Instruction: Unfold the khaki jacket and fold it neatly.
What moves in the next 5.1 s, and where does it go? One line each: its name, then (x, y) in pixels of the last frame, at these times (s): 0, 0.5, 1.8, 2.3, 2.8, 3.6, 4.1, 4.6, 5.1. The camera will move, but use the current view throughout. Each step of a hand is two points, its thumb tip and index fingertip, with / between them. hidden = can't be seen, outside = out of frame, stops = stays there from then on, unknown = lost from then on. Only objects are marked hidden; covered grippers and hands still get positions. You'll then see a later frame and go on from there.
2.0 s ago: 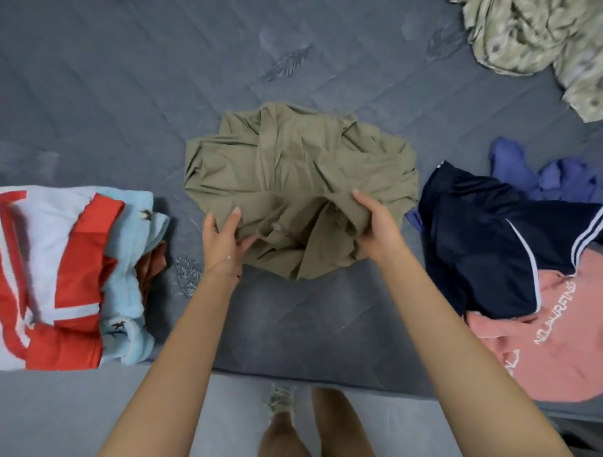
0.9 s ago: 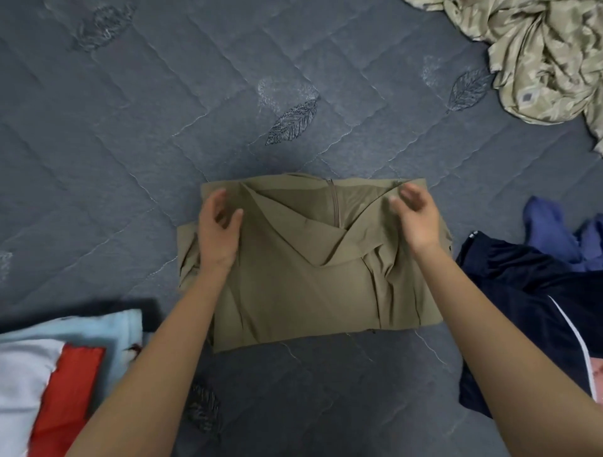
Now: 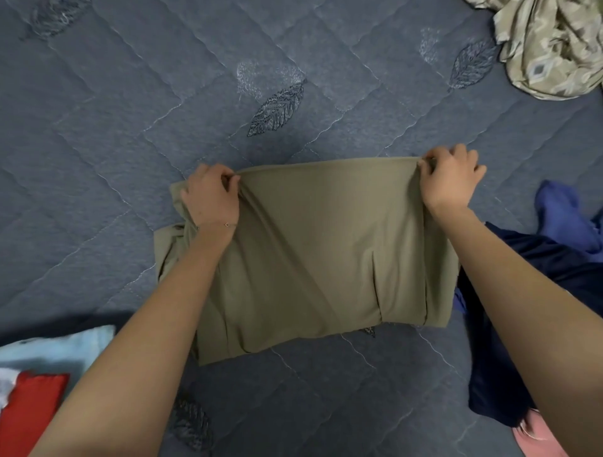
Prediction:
khaki jacket: (316, 253) (311, 251) (320, 253) (314, 252) (281, 262) (242, 263) (228, 267) (233, 264) (262, 292)
left hand: (231, 173)/(227, 169) (345, 290)/(328, 243) (250, 332)/(286, 290) (341, 304)/(327, 266) (285, 274)/(288, 259) (195, 288)/(197, 283) (218, 297)/(178, 263) (194, 289)/(144, 292) (220, 298)/(206, 287)
right hand: (427, 160)/(430, 158) (417, 235)/(462, 230) (447, 289)/(446, 282) (424, 253)/(449, 248) (328, 246)/(338, 221) (264, 280)/(265, 244) (263, 251)/(316, 209) (261, 237)/(287, 223) (299, 275)/(311, 256)

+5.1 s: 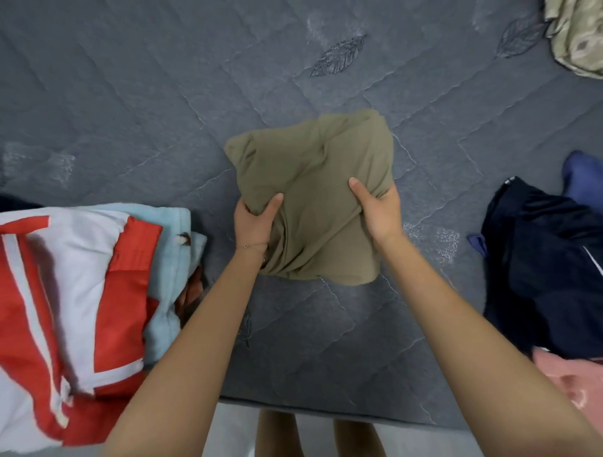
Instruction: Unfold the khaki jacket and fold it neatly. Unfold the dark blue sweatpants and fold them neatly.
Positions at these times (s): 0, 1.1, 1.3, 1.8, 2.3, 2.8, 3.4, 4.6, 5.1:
khaki jacket: (316, 196) (327, 258) (327, 254) (317, 287) (190, 298) outside (93, 275) (25, 257) (25, 257)
left hand: (282, 195)/(267, 190) (286, 272)/(239, 264) (289, 278)/(262, 280) (264, 302)/(244, 279) outside outside outside unknown
right hand: (351, 182)/(360, 171) (374, 266)/(430, 244) (360, 260)/(400, 235) (350, 297)/(353, 283) (153, 351)/(159, 347) outside (17, 296)/(66, 281) unknown

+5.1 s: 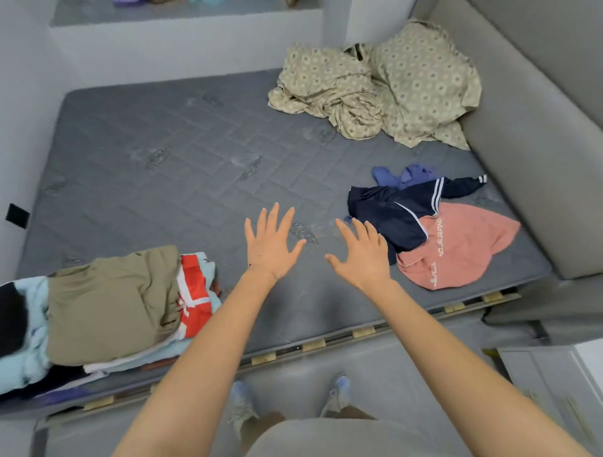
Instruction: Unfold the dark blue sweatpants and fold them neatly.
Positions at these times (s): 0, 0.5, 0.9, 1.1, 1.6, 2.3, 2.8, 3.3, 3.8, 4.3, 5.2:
dark blue sweatpants with white stripes: (396, 215) (396, 215) (396, 215) (396, 215) (396, 215) (394, 225) (392, 219) (362, 167) (287, 188) (270, 212) (291, 196)
left hand: (302, 237)/(289, 206) (390, 231)/(381, 204) (401, 207)/(392, 183) (406, 201)/(397, 179) (393, 207)/(379, 194) (362, 201)/(351, 204) (369, 194)/(368, 202) (354, 134)/(350, 141) (274, 141)/(268, 145) (272, 167)/(267, 158) (238, 167)/(238, 169)
right hand: (328, 252)/(341, 217) (417, 245)/(434, 216) (435, 217)/(453, 193) (441, 205)/(458, 183) (418, 207)/(428, 191) (376, 200)/(382, 183) (381, 193)/(394, 197) (374, 137)/(395, 138) (298, 150)/(320, 155) (285, 165)/(285, 166) (309, 90)/(318, 111)

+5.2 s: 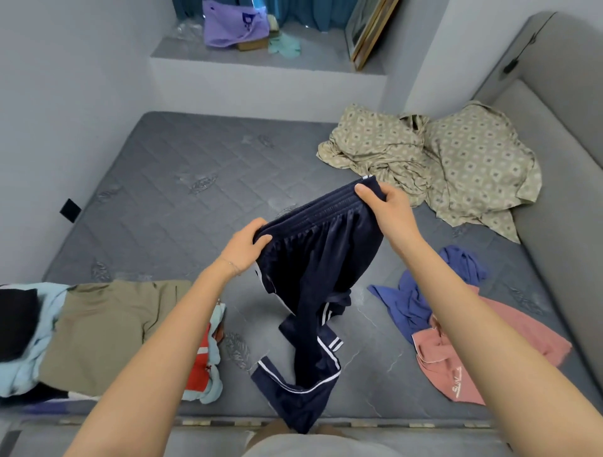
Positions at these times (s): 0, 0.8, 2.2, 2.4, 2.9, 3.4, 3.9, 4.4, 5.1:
dark blue sweatpants with white stripes: (316, 278) (266, 203) (254, 206) (243, 208) (264, 234) (304, 267) (375, 282) (364, 291) (325, 294)
left hand: (269, 236)/(269, 238) (213, 75)/(217, 80) (253, 117)/(269, 121) (251, 108)/(263, 110) (263, 206)/(274, 207) (306, 214)/(294, 224) (381, 262)/(374, 267) (370, 276)/(369, 266) (280, 304)/(270, 289)
right hand: (357, 185)/(361, 204) (375, 80)/(376, 113) (290, 120)/(281, 113) (296, 129)/(289, 115) (290, 149)/(290, 146) (373, 206)/(367, 203) (424, 276)/(430, 281) (424, 290)/(437, 284) (335, 294)/(346, 277)

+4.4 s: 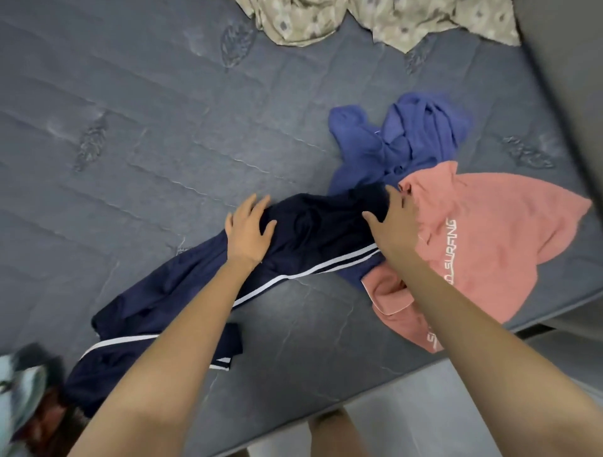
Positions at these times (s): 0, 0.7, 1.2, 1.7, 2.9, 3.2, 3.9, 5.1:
dark blue sweatpants with white stripes: (264, 254) (196, 288) (196, 292) (196, 293) (254, 273) (228, 271) (229, 264) (194, 269)
left hand: (270, 221)/(265, 199) (135, 326)/(110, 307) (111, 351)/(114, 353) (110, 342)/(116, 346) (93, 328)/(101, 317) (37, 318)/(44, 328) (51, 308)/(39, 299) outside
right hand: (367, 213)/(387, 193) (214, 283)/(223, 243) (138, 370)/(145, 312) (132, 374)/(145, 348) (182, 319)/(188, 272) (152, 292)/(158, 250) (133, 257)/(152, 262) (116, 231)/(125, 242)

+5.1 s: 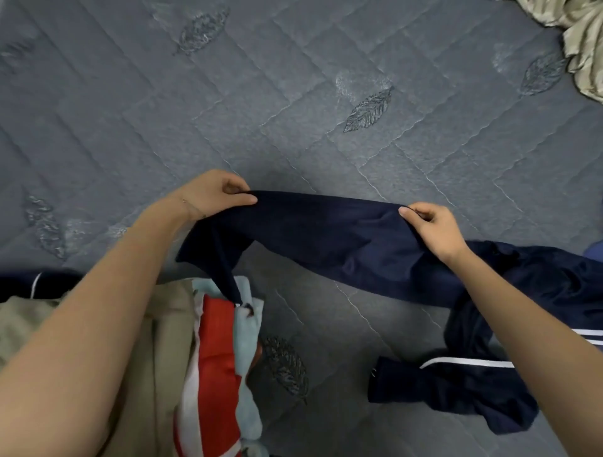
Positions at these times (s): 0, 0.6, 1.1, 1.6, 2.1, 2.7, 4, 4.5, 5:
dark blue sweatpants with white stripes: (443, 278) (433, 267) (414, 260) (425, 265) (425, 265) (428, 267) (411, 255) (397, 254) (393, 252)
left hand: (255, 198)/(254, 203) (227, 163)/(225, 166) (300, 191)/(299, 165) (387, 263)/(383, 232) (415, 382)/(405, 369) (409, 332)/(403, 340) (239, 174)/(230, 179) (286, 197)/(293, 180) (417, 252)/(413, 246)
right hand: (400, 209)/(400, 223) (385, 190)/(386, 193) (378, 196)/(388, 181) (427, 261)/(437, 230) (451, 366)/(453, 346) (451, 334)/(459, 330) (325, 189)/(330, 190) (352, 217)/(363, 213) (423, 267)/(430, 256)

